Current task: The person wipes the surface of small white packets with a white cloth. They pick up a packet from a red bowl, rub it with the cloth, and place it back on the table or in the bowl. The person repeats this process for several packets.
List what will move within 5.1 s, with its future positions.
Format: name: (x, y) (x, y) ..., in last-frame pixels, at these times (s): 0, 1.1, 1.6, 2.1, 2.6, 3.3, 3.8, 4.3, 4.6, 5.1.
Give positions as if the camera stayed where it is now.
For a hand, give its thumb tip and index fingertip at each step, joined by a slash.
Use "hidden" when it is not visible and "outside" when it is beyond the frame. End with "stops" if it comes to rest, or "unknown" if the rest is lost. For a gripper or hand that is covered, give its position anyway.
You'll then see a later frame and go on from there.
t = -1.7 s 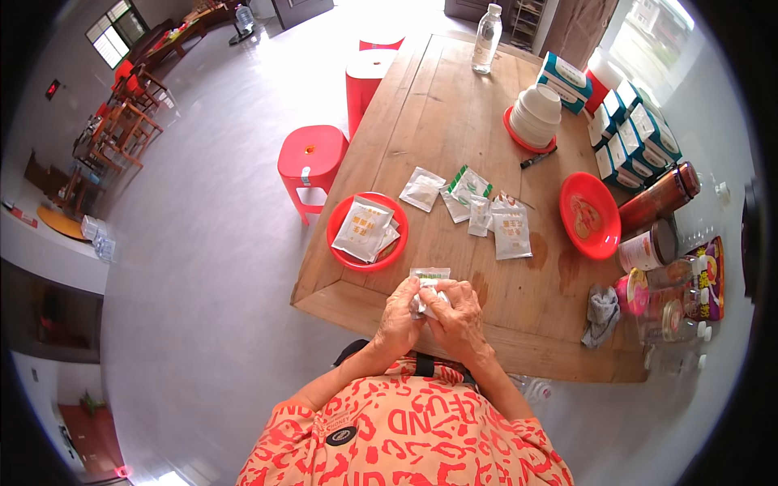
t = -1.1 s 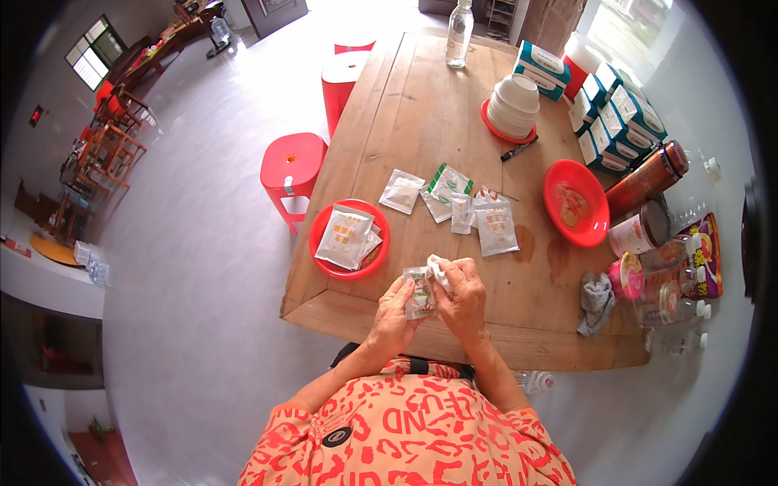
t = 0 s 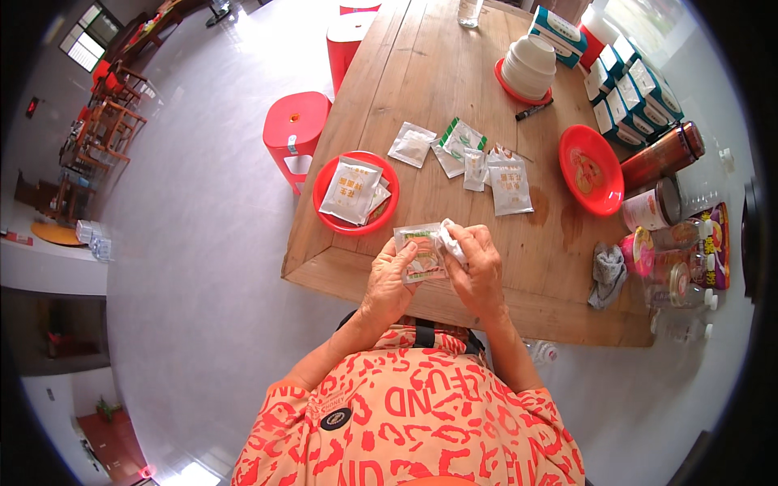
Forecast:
crumpled white cloth: (452, 243) (446, 274) (440, 245) (441, 247) (439, 248) (470, 251) (489, 251) (444, 246) (443, 250) (436, 230)
white packet with green text: (421, 253) (414, 257) (370, 192) stops
white packet with orange text: (412, 145) (412, 145) (412, 145) (412, 145) (412, 145) (429, 202) (438, 248) (431, 244) (431, 242) (426, 250)
left hand: (412, 243)/(418, 235) (402, 254)/(406, 251) (364, 195)/(356, 187) (371, 188)/(362, 173) (410, 158)/(391, 147) (427, 212)/(415, 194) (426, 279)/(424, 258) (439, 289)/(441, 268) stops
right hand: (444, 255)/(451, 227) (437, 242)/(431, 245) (445, 231)/(442, 234) (448, 235)/(443, 238) (443, 241)/(442, 241) (477, 241)/(474, 240) (489, 250)/(494, 236) (447, 255)/(443, 235) (447, 255)/(441, 240) (440, 238)/(435, 222)

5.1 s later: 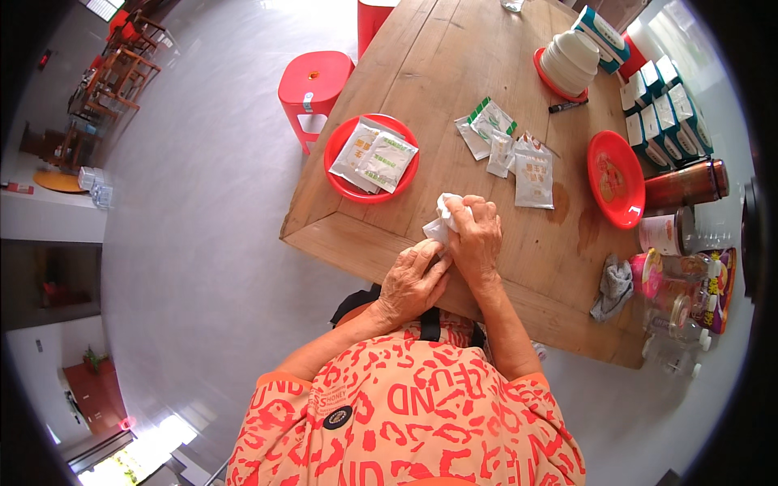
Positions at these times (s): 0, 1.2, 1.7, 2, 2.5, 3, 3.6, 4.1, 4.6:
crumpled white cloth: (450, 210) (457, 243) (444, 240) (449, 211) (463, 213) (452, 229) (482, 243) (468, 247) (461, 235)
white packet with orange text: (436, 230) (451, 231) (440, 230) (440, 231) (448, 236) (441, 236) (454, 236) (452, 233) (443, 256)
left hand: (445, 276)/(448, 256) (441, 274)/(446, 257) (440, 275)/(445, 256) (440, 275)/(446, 256) (438, 274)/(446, 255) (438, 275)/(445, 259) (437, 274)/(448, 256) (438, 275)/(447, 258) (445, 297)/(442, 266)
right hand: (453, 220)/(450, 201) (459, 254)/(454, 237) (445, 246)/(439, 232) (447, 222)/(447, 206) (463, 221)/(466, 201) (452, 237)/(451, 218) (478, 250)/(479, 231) (466, 254)/(464, 234) (463, 247)/(459, 230)

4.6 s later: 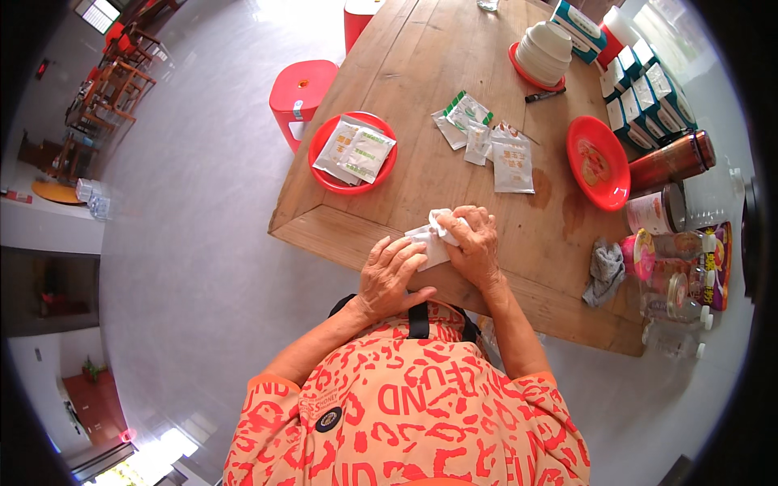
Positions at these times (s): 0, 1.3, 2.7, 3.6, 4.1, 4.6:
crumpled white cloth: (444, 225) (451, 232) (424, 260) (465, 246) (437, 262) (448, 236)
white packet with orange text: (427, 245) (425, 238) (443, 227) (435, 239) (443, 234) (434, 253)
left hand: (431, 287)/(426, 255) (422, 236)/(431, 221) (401, 219)/(443, 218) (406, 224)/(443, 221) (410, 226)/(448, 224) (412, 234)/(450, 228)
right hand: (447, 237)/(441, 219) (444, 246)/(450, 219) (422, 271)/(421, 241) (463, 261)/(473, 230) (430, 275)/(445, 250) (448, 251)/(456, 222)

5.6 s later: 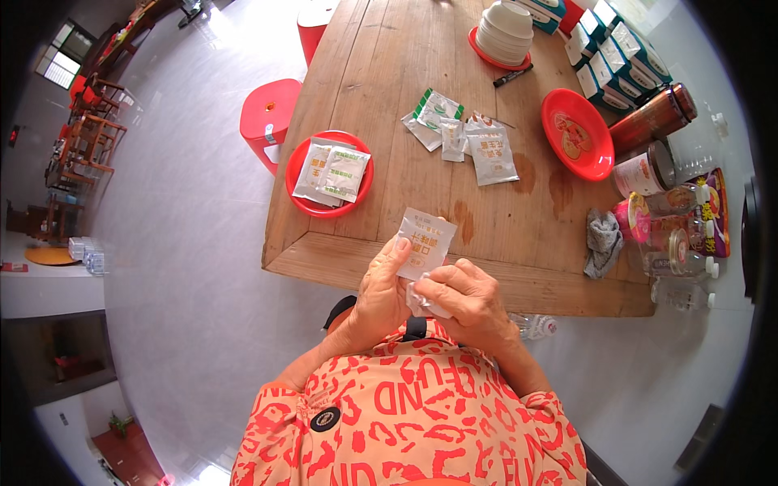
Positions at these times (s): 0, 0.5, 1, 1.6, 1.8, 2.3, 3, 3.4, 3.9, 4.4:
crumpled white cloth: (424, 301) (433, 263) (441, 228) (429, 282) (479, 254) (467, 243) (451, 227) (437, 227) (424, 213) (483, 221)
white packet with orange text: (423, 244) (424, 241) (433, 253) (431, 240) (421, 234) (431, 233) (415, 240) (410, 236) (404, 226) (435, 229)
left hand: (393, 239)/(430, 230) (398, 239)/(422, 228) (406, 239)/(438, 229) (407, 234)/(431, 226) (407, 230)/(419, 218) (404, 238)/(402, 226) (413, 246)/(422, 223) (418, 254)/(420, 219) (418, 244)/(423, 214) (438, 247)/(439, 218)
right hand: (433, 297)/(425, 278) (438, 273)/(434, 250) (445, 243)/(444, 213) (430, 288)/(421, 270) (472, 252)/(470, 240) (449, 244)/(458, 223) (443, 238)/(452, 211) (431, 239)/(433, 212) (427, 247)/(423, 217) (475, 236)/(485, 217)

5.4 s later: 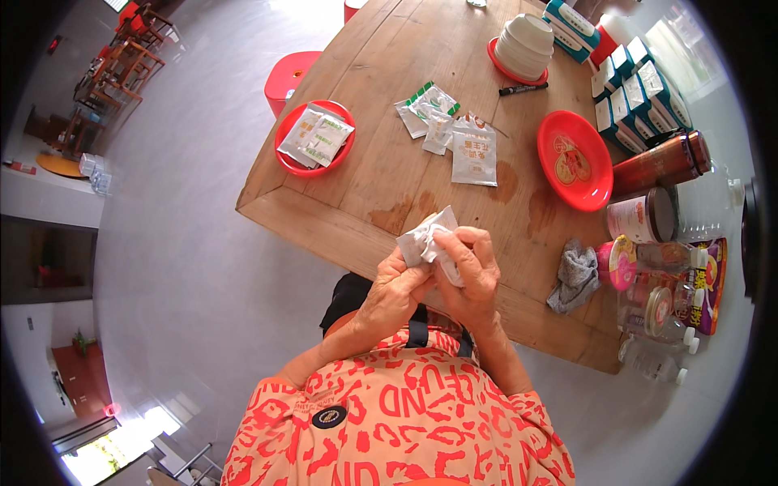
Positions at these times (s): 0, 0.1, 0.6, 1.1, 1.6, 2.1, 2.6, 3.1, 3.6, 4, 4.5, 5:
crumpled white cloth: (439, 247) (450, 238) (422, 234) (370, 226) (397, 201) (391, 195) (401, 177) (375, 192) (382, 205) (358, 238) (375, 230) (374, 229)
white packet with orange text: (422, 239) (422, 246) (397, 233) (366, 195) (361, 192) (367, 191) (372, 192) (374, 184) (374, 186) (374, 189) (314, 146) (310, 148)
left hand: (426, 263)/(432, 231) (428, 265)/(433, 232) (406, 260)/(412, 220) (345, 203)/(372, 193) (351, 193)/(373, 183) (355, 188)/(382, 179) (357, 178)/(394, 172) (351, 178)/(391, 173) (358, 185)/(385, 171) (360, 191)/(376, 188) (312, 150)/(307, 139) (307, 151)/(292, 131)
right hand: (438, 260)/(442, 233) (446, 249)/(451, 222) (413, 247)/(408, 221) (369, 248)/(355, 222) (390, 224)/(383, 192) (387, 211)/(393, 173) (396, 198)/(398, 163) (378, 208)/(375, 178) (381, 223)/(377, 191) (362, 252)/(350, 224) (376, 243)/(372, 217) (376, 240)/(372, 216)

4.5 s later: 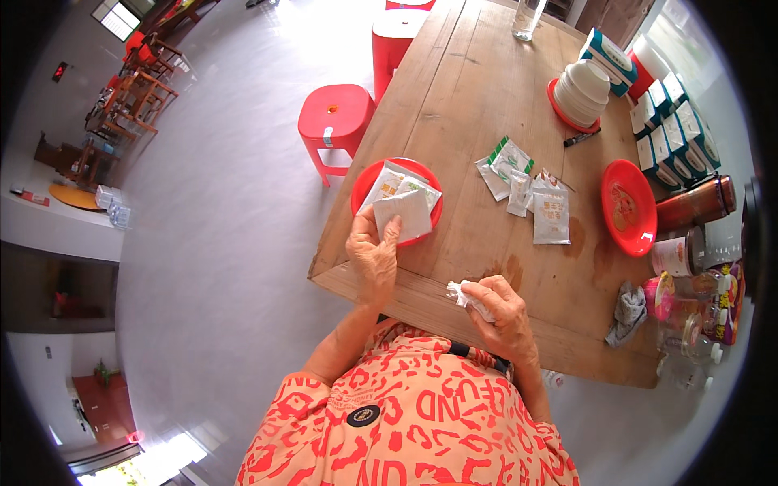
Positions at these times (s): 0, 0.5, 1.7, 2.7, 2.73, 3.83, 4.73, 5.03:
crumpled white cloth: (469, 299) (465, 295) (521, 288) (506, 299) (509, 299) (503, 299) (525, 266) (502, 300)
small narrow white sachet: (519, 193) (519, 193) (513, 191) (511, 296) (510, 298) (519, 275) (508, 279) (502, 274)
left hand: (398, 217)/(388, 203) (384, 213)/(367, 191) (500, 202)/(487, 196) (492, 304)/(502, 281) (491, 304)/(503, 283) (494, 316)/(513, 258) (495, 309)/(509, 246) (488, 308)/(501, 244)
right hand: (469, 310)/(468, 287) (466, 305)/(464, 283) (521, 301)/(526, 279) (502, 313)/(510, 291) (505, 309)/(514, 286) (495, 313)/(495, 291) (515, 280)/(523, 249) (497, 310)/(500, 283)

